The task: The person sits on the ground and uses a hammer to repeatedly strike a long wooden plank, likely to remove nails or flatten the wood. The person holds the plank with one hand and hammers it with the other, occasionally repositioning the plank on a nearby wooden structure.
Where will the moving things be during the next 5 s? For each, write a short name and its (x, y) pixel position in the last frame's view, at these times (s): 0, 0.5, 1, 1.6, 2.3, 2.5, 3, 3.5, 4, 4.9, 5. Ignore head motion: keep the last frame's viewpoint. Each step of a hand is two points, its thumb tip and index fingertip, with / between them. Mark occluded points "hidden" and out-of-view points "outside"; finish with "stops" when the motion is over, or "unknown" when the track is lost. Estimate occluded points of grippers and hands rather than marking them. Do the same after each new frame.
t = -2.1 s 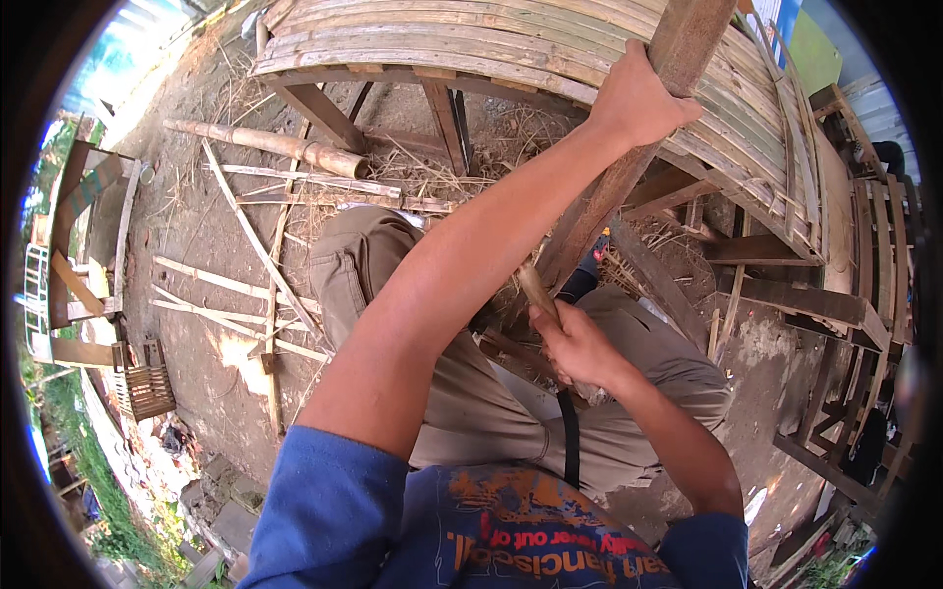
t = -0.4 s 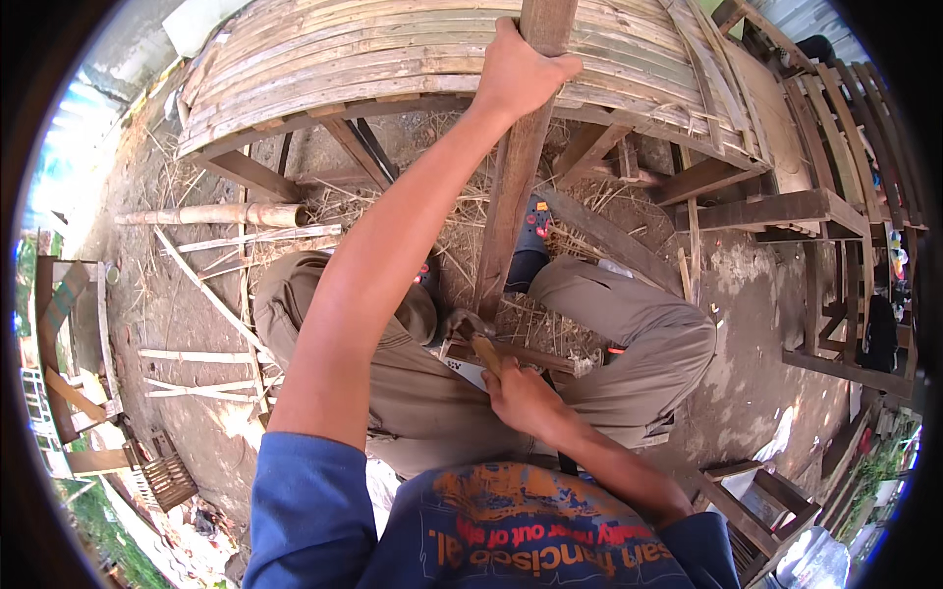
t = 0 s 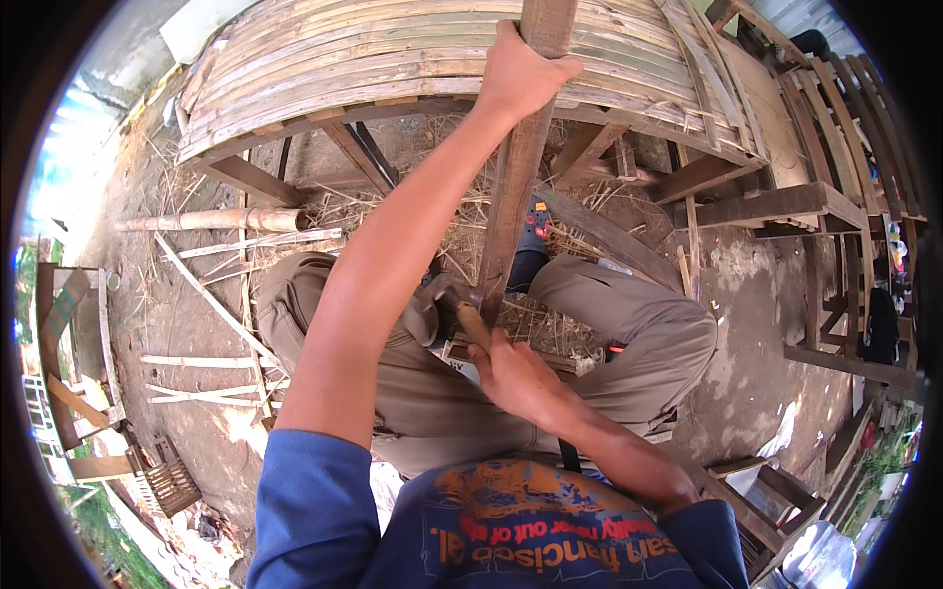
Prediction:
long brown wooden plank: (519, 159) (526, 158) (535, 168) (500, 157) (490, 175) (495, 167) (492, 169) (489, 172) (489, 158) stops
claw hammer with wooden handle: (473, 324) (474, 322) (499, 325) (485, 353) (455, 356) (490, 329) (451, 346) (513, 357) (495, 341) (492, 334) (493, 330)
left hand: (575, 67)/(520, 39) (583, 71)/(526, 38) (592, 70)/(538, 37) (546, 58)/(488, 35) (527, 44)/(478, 25) (533, 45)/(482, 24) (529, 46)/(479, 24) (522, 47)/(476, 24) stops
right hand: (474, 349)/(496, 348) (486, 351)/(503, 349) (492, 348)/(511, 345) (489, 375)/(506, 372) (467, 373)/(485, 366) (488, 357)/(505, 351) (471, 364)/(491, 358) (509, 379)/(515, 384) (489, 336)/(488, 340) (485, 321)/(483, 327) (489, 313)/(482, 321)

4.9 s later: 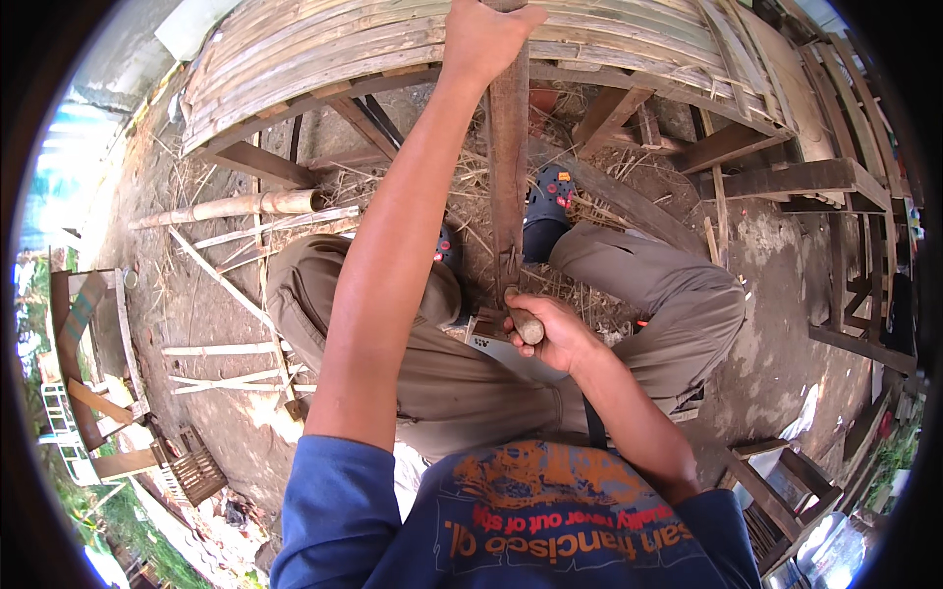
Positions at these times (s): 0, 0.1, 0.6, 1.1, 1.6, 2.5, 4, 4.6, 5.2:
long brown wooden plank: (507, 130) (505, 130) (507, 135) (512, 120) (510, 106) (517, 115) (516, 107) (512, 121) (517, 117)
claw hammer with wooden handle: (517, 309) (518, 305) (523, 271) (533, 264) (530, 236) (528, 276) (525, 238) (522, 267) (522, 252)
right hand: (510, 296)/(508, 302) (513, 288)/(507, 296) (504, 285)/(517, 266) (502, 243)/(517, 262) (515, 189)/(552, 161) (524, 251)/(527, 230) (511, 166)/(525, 163) (499, 270)/(540, 195) (487, 224)/(540, 165)

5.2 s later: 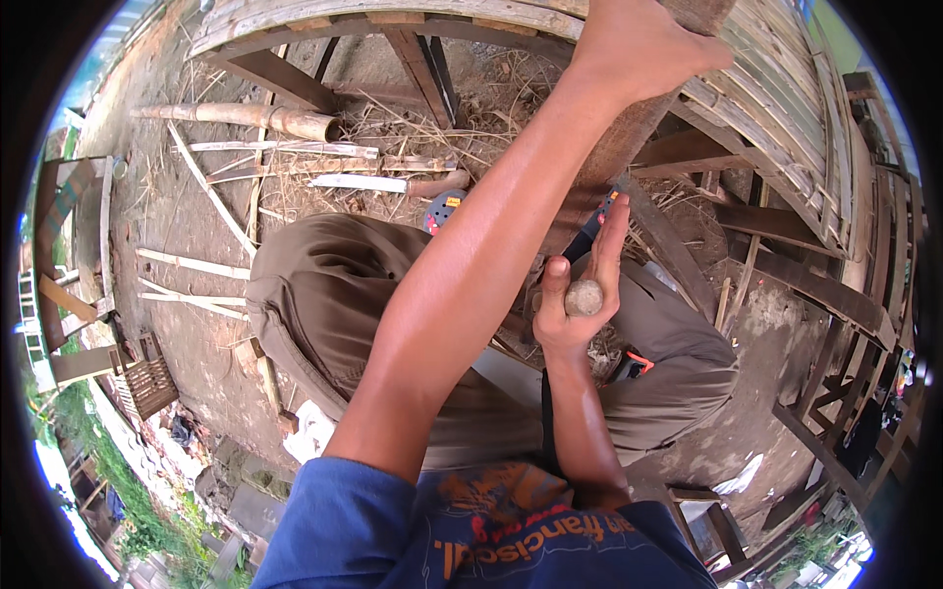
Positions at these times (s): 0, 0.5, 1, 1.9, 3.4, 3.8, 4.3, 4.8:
long brown wooden plank: (622, 140) (622, 138) (630, 134) (602, 150) (593, 153) stops
claw hammer with wooden handle: (572, 299) (566, 310) (575, 283) (586, 314) (541, 367) (554, 340) (562, 336) (534, 372)
left hand: (720, 46)/outside (719, 41)/outside (718, 41)/outside (705, 32)/outside (690, 38)/outside (696, 45)/outside stops
right hand: (545, 255)/(623, 205) (547, 276)/(561, 269) (634, 206)/(606, 228) (575, 288)/(580, 293) (561, 376)/(567, 354) (569, 361)/(575, 343) (571, 358)/(577, 338) (560, 373)/(561, 350)

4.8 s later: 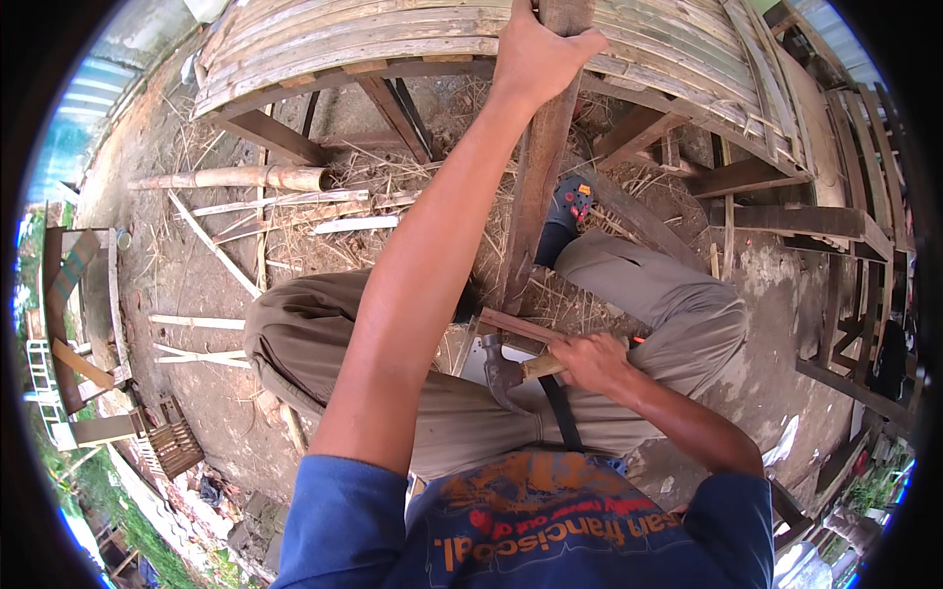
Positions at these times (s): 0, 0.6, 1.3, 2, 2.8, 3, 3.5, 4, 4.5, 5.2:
long brown wooden plank: (545, 147) (545, 149) (545, 141) (544, 143) outside outside outside outside outside outside
claw hammer with wooden handle: (542, 365) (560, 330) (522, 308) (529, 304) (538, 211) (539, 209) (551, 238) (565, 207) (588, 244) (638, 255)
left hand: (596, 34)/(549, 12) (597, 34)/(549, 9) (595, 35)/(551, 10) (598, 34)/(550, 10) (590, 44)/(546, 18) (588, 47)/(545, 20) (574, 79)/(519, 27) (575, 121)/(521, 54) (539, 151)/(524, 148) (417, 45)/(418, 40)
right hand: (566, 361)/(563, 339) (554, 350)/(564, 362) (517, 284)/(503, 299) (541, 292)/(517, 293) (518, 221)/(540, 223) (514, 219)/(538, 219) (525, 222)/(524, 242) (541, 193)/(535, 212) (571, 220)/(563, 242) (623, 229)/(613, 246)

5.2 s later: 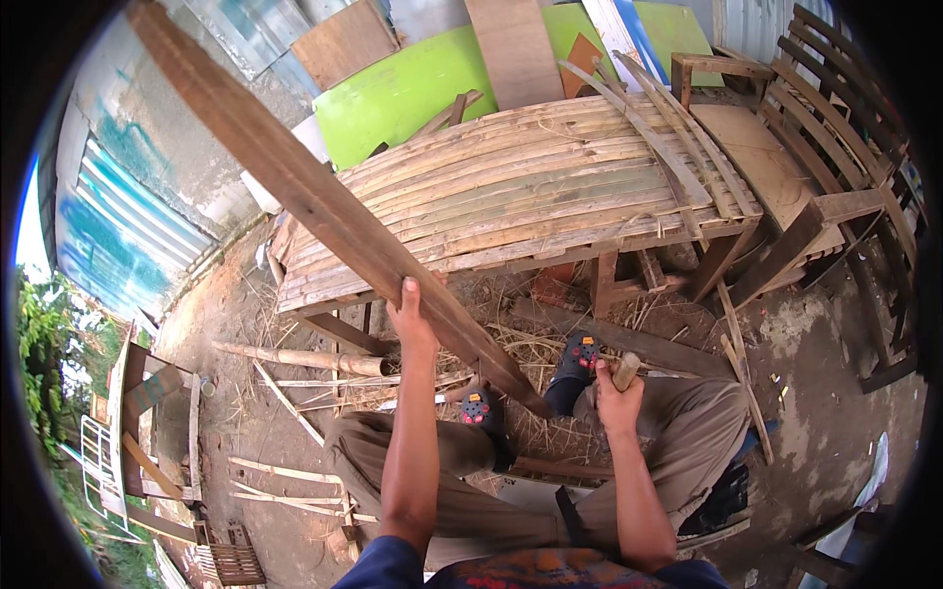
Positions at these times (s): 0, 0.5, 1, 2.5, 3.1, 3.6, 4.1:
long brown wooden plank: (354, 236) (399, 298) (501, 303) (456, 248) (477, 247) (475, 249) (477, 256)
claw hammer with wooden handle: (620, 378) (602, 379) (596, 313) (616, 321) (581, 221) (576, 250) (571, 256)
left hand: (405, 277)/(414, 266) (318, 306)/(350, 268) (416, 330)/(445, 306) (434, 357)/(416, 343) (463, 330)/(431, 315) (464, 333)/(438, 321) (472, 338)/(439, 321)
right hand: (600, 362)/(598, 378) (608, 333)/(598, 332) (604, 251)/(598, 269) (653, 263)/(634, 295) (575, 200)/(581, 201) (581, 256)/(572, 225) (567, 250)/(558, 255)

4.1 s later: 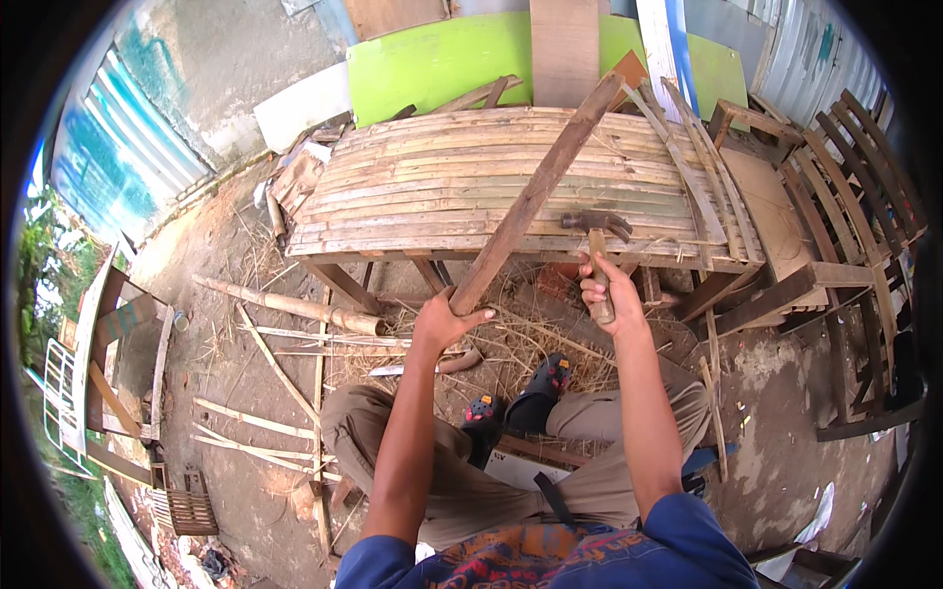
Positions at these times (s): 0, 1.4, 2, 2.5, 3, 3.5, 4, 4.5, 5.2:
long brown wooden plank: (505, 239) (514, 220) (513, 228) (500, 235) (514, 253) stops
claw hammer with wooden handle: (598, 258) (614, 226) (610, 233) (577, 229) (594, 205) (581, 181) (586, 175) (607, 169) (593, 180)
left hand: (490, 315)/(454, 293) (494, 284)/(474, 262) (495, 281)/(475, 271) (494, 282)/(476, 274) (511, 288)/(474, 287) (518, 285)/(471, 291) stops
right hand: (596, 252)/(587, 254) (606, 230)/(587, 254) (588, 240)/(576, 263) (566, 244)/(562, 264) (577, 222)/(581, 239) (574, 189)/(576, 216) (586, 181)/(591, 208) (585, 187)/(592, 213) (571, 205)/(580, 225)

